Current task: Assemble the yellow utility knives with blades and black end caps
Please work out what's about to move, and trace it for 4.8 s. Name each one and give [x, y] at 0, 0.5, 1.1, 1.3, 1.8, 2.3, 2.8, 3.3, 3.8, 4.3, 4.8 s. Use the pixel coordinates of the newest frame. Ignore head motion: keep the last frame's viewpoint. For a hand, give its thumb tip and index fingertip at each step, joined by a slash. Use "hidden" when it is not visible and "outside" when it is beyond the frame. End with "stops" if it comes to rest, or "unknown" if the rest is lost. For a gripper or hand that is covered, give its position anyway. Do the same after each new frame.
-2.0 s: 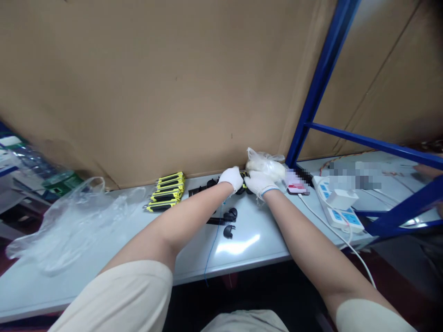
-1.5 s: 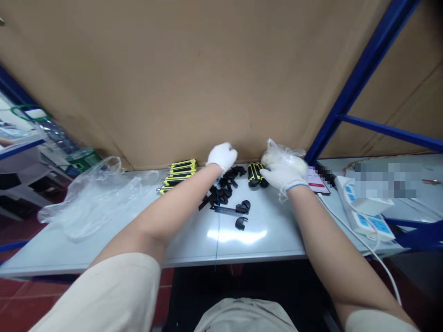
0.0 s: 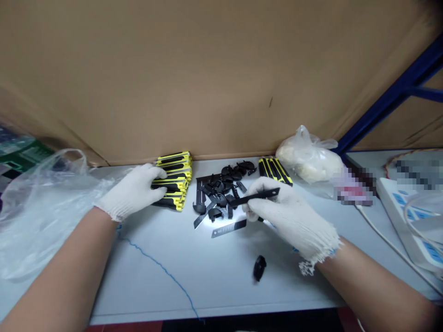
yellow and black utility knife: [166, 184] [166, 184] [167, 184] [180, 190] [211, 192] [209, 203] [212, 204] [213, 206] [201, 193] stops
long dark snap-off blade: [255, 196] [247, 200] [252, 194] [270, 187] [284, 182] [271, 190] [271, 193] [255, 199] [229, 179] [234, 184] [234, 183]
black blade slider: hidden hidden hidden [255, 215] [255, 215] [255, 215] [255, 215] [255, 215] [255, 215] [252, 212] [251, 206]
left hand: [163, 188]/[165, 181] [158, 187]/[158, 183] [165, 189]/[167, 180] [178, 196]/[182, 183] [204, 201]/[198, 205] [206, 210]/[201, 212] [209, 211]/[201, 216] [211, 214]/[204, 217] [206, 201]/[197, 205] [206, 204]/[203, 204] [203, 203]/[201, 204]
right hand: [252, 207]/[250, 206] [247, 210]/[252, 218] [247, 202]/[249, 213] [261, 190]/[260, 195] [276, 183]/[269, 182] [262, 191]/[257, 190] [262, 195]/[258, 198] [247, 209]/[251, 222] [254, 204]/[255, 212] [261, 210]/[260, 214] [257, 208]/[254, 211]

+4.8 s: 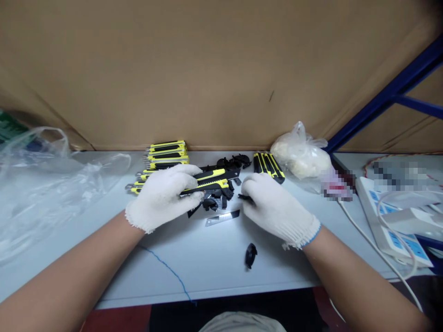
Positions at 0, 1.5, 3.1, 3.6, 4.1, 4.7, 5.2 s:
yellow and black utility knife: [199, 183] [203, 187] [212, 199] [217, 186] [215, 175] [182, 175] [181, 174]
black plastic end cap: [251, 255] [251, 255] [251, 255] [251, 255] [251, 255] [245, 249] [246, 180]
black blade slider: [244, 197] [248, 179] hidden hidden hidden hidden hidden
left hand: [198, 193]/[195, 193] [199, 195]/[197, 197] [207, 207]/[203, 208] [209, 197]/[203, 180] [206, 177]/[210, 167] [183, 163]/[192, 168] unknown
right hand: [250, 199]/[247, 202] [258, 184]/[251, 176] [240, 204]/[237, 196] [243, 189]/[241, 178] [241, 190]/[242, 178] [252, 248]/[247, 249] [238, 217]/[234, 215]

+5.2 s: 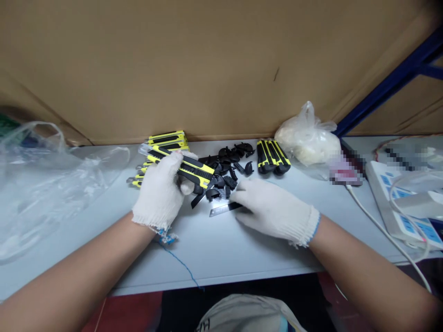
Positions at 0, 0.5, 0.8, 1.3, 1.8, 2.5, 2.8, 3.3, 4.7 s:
yellow and black utility knife: [182, 165] [181, 164] [181, 164] [181, 164] [179, 163] [183, 161] [186, 165] [195, 172] [199, 176]
spare snap-off blade: [226, 208] [229, 211] [230, 217] [228, 219] [233, 218] stops
black end cap with stem: [268, 187] [268, 187] [268, 187] [268, 187] [263, 185] [256, 183] [246, 181] [248, 180] [250, 187]
right hand: [243, 207]/[238, 205] [251, 211]/[242, 210] [250, 212]/[244, 213] [242, 217]/[241, 221] [248, 199]/[251, 201] [263, 183]/[259, 183] [245, 186]/[233, 168] [239, 188]/[230, 165] [235, 194]/[224, 169]

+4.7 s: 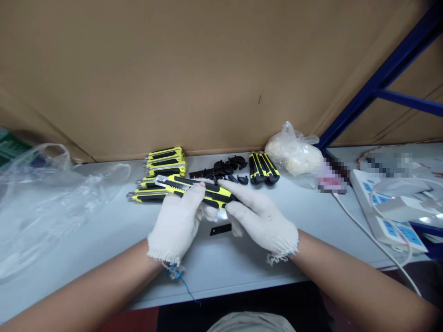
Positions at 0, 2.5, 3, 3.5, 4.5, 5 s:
yellow and black utility knife: [195, 189] [236, 202] [240, 210] [248, 216] [256, 202] [243, 182]
long dark snap-off blade: hidden [228, 147] [230, 147] [231, 157] [245, 162] [246, 157]
black end cap with stem: [233, 198] [243, 230] [244, 240] [257, 245] hidden hidden
left hand: [207, 181]/[210, 187] [258, 196]/[247, 198] [239, 171]/[249, 195] [258, 192]/[255, 211] unknown
right hand: [227, 205]/[218, 182] [231, 188]/[221, 212] [234, 184]/[222, 189] [239, 179]/[224, 206] [250, 189]/[242, 195] [240, 185]/[235, 178]

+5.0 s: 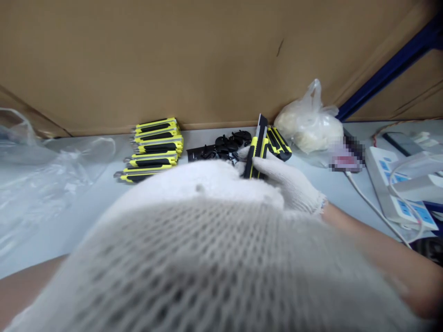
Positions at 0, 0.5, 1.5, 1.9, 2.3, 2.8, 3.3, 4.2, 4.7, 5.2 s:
yellow and black utility knife: [255, 159] [256, 159] [254, 146] [254, 140] [240, 154] [242, 164] [244, 188] [266, 190] [263, 191] [267, 185]
long dark snap-off blade: [262, 126] [249, 128] [240, 110] [235, 101] [217, 117] [216, 107] [235, 114] [262, 120] [253, 129] [255, 124]
black end cap with stem: hidden hidden [258, 176] [269, 174] [266, 185] [262, 203] [249, 220] [270, 220] [268, 223] [275, 221]
right hand: [252, 162]/[246, 154] [251, 156]/[248, 145] [250, 168]/[248, 156] [257, 148]/[254, 161] [243, 173]/[237, 175] [245, 167]/[232, 192] [234, 162]/[219, 160] [262, 147]/[248, 183] [256, 161]/[247, 164] [258, 167]/[251, 166]

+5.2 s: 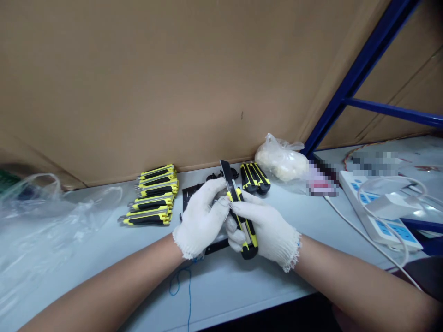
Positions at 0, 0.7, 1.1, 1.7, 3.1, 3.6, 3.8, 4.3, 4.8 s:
yellow and black utility knife: [242, 219] [241, 223] [239, 217] [241, 215] [235, 211] [222, 195] [227, 197] [234, 204] [235, 206]
long dark snap-off blade: [226, 172] [225, 181] [220, 177] hidden hidden hidden [201, 168] [212, 165] [214, 160]
black end cap with stem: [250, 253] [250, 259] [253, 251] [258, 253] [247, 242] [240, 224] [242, 227] [251, 237] [249, 239]
right hand: [230, 205]/[228, 204] [232, 228]/[223, 208] [228, 204]/[219, 195] [237, 223]/[227, 203] [236, 222]/[225, 198] [226, 208]/[221, 203] [230, 197]/[229, 205] stops

